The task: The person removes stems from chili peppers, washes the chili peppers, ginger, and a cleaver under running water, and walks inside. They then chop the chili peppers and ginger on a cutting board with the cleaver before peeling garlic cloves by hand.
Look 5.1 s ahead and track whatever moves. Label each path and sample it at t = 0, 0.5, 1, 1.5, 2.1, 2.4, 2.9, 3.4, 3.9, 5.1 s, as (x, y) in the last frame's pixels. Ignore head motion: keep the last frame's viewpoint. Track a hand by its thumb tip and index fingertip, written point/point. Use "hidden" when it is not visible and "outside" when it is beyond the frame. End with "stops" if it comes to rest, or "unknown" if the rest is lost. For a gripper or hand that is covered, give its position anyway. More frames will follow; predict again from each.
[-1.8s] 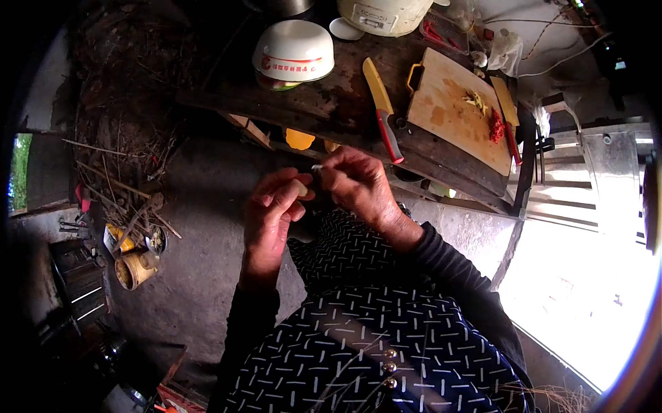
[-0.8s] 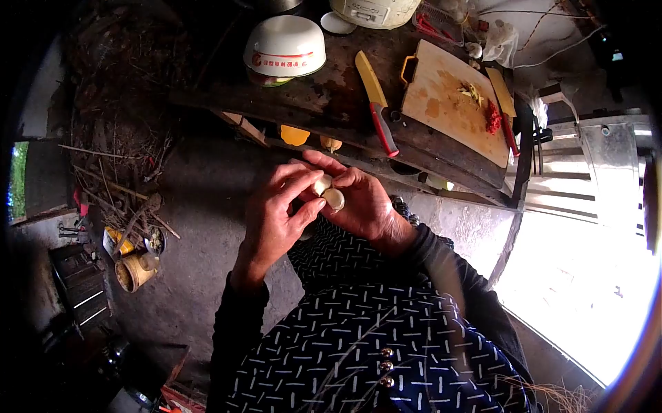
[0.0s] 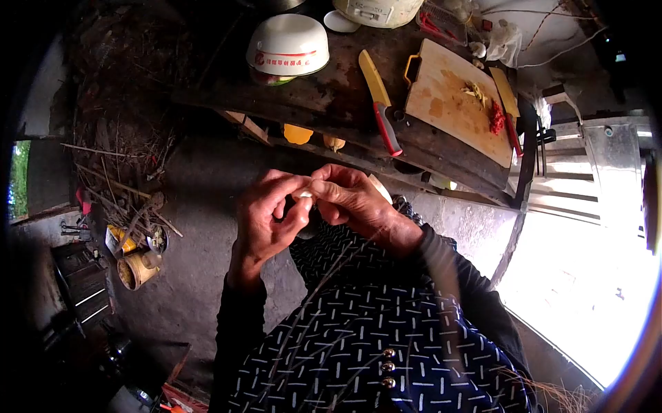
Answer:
slender garlic clove with a pointed tip: (304, 194) (305, 192) (317, 198) (316, 188) (315, 176) hidden hidden hidden (330, 175) (308, 184)
left hand: (308, 200)/(306, 178) (311, 203)/(305, 177) (317, 206)/(319, 180) (320, 207)/(323, 182) (319, 189)/(317, 162) (327, 187)/(328, 161) (329, 191)/(331, 165) (326, 198)/(331, 174) (333, 187)/(334, 162) (305, 195)/(304, 162)
right hand: (322, 183)/(313, 185) (325, 189)/(319, 192) (327, 202)/(327, 204) (330, 198)/(330, 206) (326, 183)/(322, 182) (331, 176)/(323, 187) (337, 181)/(325, 189) (339, 194)/(327, 197) (349, 181)/(341, 184) (343, 191)/(340, 186)

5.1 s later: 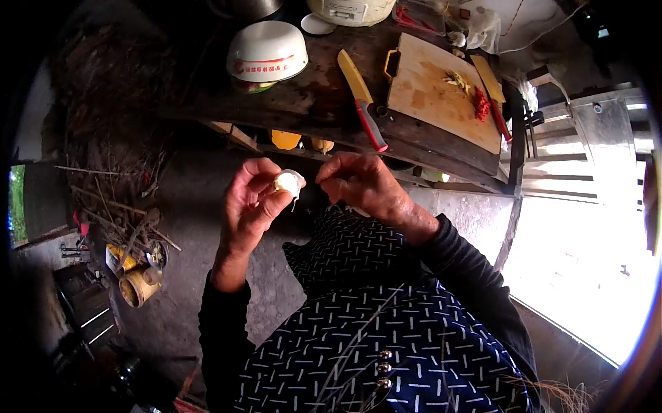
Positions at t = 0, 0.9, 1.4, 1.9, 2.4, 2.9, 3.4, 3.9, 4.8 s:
slender garlic clove with a pointed tip: (288, 184) (298, 192) (304, 191) (276, 178) (285, 182) (281, 184) (288, 181) (293, 180) (295, 190)
left hand: (285, 195)/(282, 163) (298, 201)/(302, 176) (297, 199)/(300, 173) (271, 184)/(265, 162) (286, 196)/(278, 170) (281, 195)/(272, 173) (293, 192)/(278, 174) (293, 188)/(287, 178) (284, 192)/(288, 186)
right hand: (323, 188)/(321, 184) (316, 194)/(312, 185) (313, 182)/(314, 182) (318, 178)/(313, 173) (301, 192)/(298, 185) (307, 181)/(301, 172) (307, 189)/(305, 177) (314, 189)/(311, 178) (317, 185)/(310, 183)

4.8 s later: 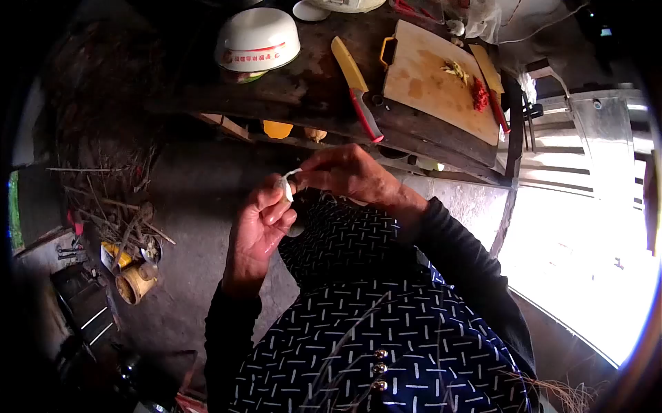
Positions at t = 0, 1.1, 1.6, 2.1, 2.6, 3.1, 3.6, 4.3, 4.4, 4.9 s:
slender garlic clove with a pointed tip: (288, 188) (286, 186) (286, 190) (288, 202) (259, 211) (272, 208) (275, 205) (274, 188) (273, 186) (259, 195)
left hand: (276, 190)/(281, 184) (285, 191)/(283, 182) (286, 193)/(287, 187) (276, 211)/(285, 201) (245, 217)/(253, 200) (262, 209)/(263, 193) (266, 205)/(267, 192) (267, 191)/(266, 179) (270, 194)/(267, 180) (249, 195)/(267, 195)
right hand: (311, 182)/(304, 180) (308, 198)/(307, 188) (307, 207)/(303, 193) (308, 197)/(306, 194) (315, 197)/(309, 189) (289, 216)/(285, 209) (289, 212)/(285, 204) (286, 202)/(285, 194) (284, 202)/(283, 194) (301, 201)/(295, 201)

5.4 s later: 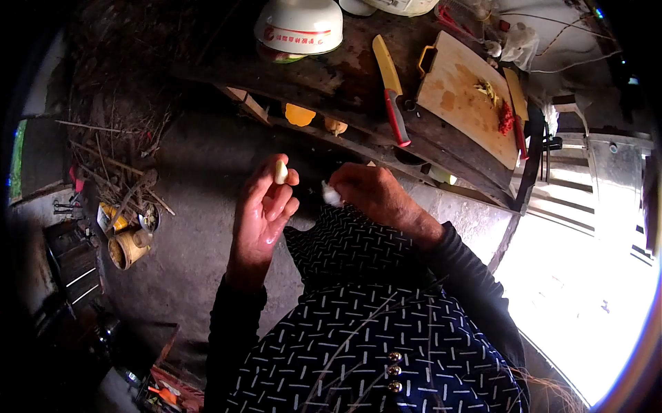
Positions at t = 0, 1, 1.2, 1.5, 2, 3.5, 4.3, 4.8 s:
plump garlic clove: hidden (366, 181) (367, 179) (357, 184) (321, 167) (327, 171) (333, 170) (333, 170)
left hand: (264, 168)/(282, 162) (311, 181)/(318, 164) (345, 191)/(346, 164) (357, 194)/(361, 170) (319, 169)/(320, 147) (325, 168)/(321, 167) (327, 168)/(326, 166) (324, 170)/(331, 161)
right hand: (341, 193)/(332, 184) (394, 127)/(336, 138) (401, 127)/(338, 130) (406, 128)/(336, 127) (355, 168)/(346, 168) (352, 181)/(344, 170) (354, 184)/(348, 180) (358, 175)/(351, 172)

